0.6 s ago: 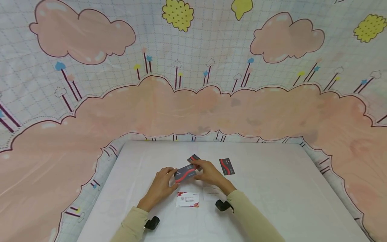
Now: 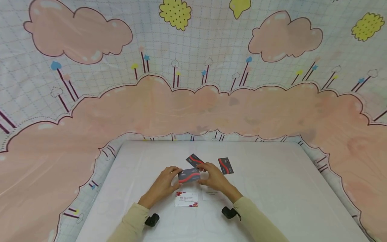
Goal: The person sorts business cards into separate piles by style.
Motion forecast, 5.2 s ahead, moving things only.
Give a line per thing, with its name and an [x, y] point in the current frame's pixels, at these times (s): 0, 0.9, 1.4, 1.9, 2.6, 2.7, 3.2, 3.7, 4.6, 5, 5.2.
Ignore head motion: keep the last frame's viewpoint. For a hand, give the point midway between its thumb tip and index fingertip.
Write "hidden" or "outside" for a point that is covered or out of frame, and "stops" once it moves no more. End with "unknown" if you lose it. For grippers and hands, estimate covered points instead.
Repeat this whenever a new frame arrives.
left hand: [178, 177] [179, 181] [179, 182] [178, 181] [176, 171] [177, 168] [177, 158] [181, 157] [184, 160] [185, 162] [186, 163]
right hand: [193, 174] [194, 179] [194, 181] [194, 181] [199, 173] [199, 170] [198, 163] [196, 163] [195, 165] stops

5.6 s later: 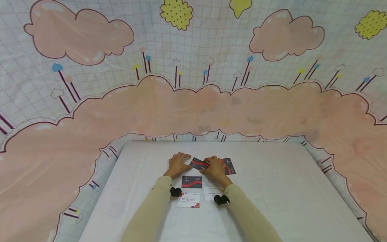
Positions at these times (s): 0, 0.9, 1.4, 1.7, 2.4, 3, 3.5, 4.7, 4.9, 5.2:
dark business card with red wave: [200, 165] [198, 166] [198, 165] [198, 164] [197, 164] [195, 168] [191, 174] [190, 179] stops
left hand: [187, 162] [190, 165] [189, 163] [189, 162] [187, 164] [185, 168] [181, 175] [180, 181] stops
right hand: [198, 166] [198, 167] [199, 165] [199, 164] [200, 165] [200, 169] [195, 176] [195, 181] stops

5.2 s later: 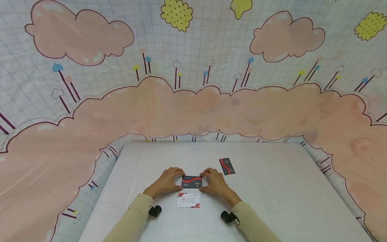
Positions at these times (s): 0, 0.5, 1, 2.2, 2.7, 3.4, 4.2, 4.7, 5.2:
left hand: [180, 182] [178, 177] [180, 171] [208, 159] [214, 159] [217, 161] [215, 164] stops
right hand: [195, 182] [198, 179] [209, 174] [226, 170] stops

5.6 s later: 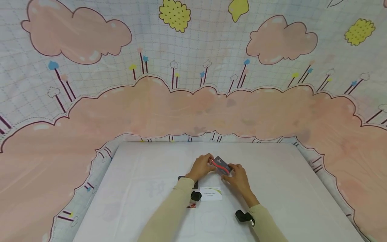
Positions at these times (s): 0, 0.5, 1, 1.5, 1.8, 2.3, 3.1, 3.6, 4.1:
dark business card with red wave: [222, 165] [222, 163] [217, 163] [212, 166] [209, 166] [201, 169] [190, 177] [188, 179] [189, 181]
left hand: [211, 164] [211, 159] [208, 160] [201, 164] [197, 165] [189, 169] [177, 177] [175, 180] [175, 182]
right hand: [221, 171] [222, 168] [218, 168] [215, 169] [213, 169] [205, 171] [193, 178] [191, 180] [192, 182]

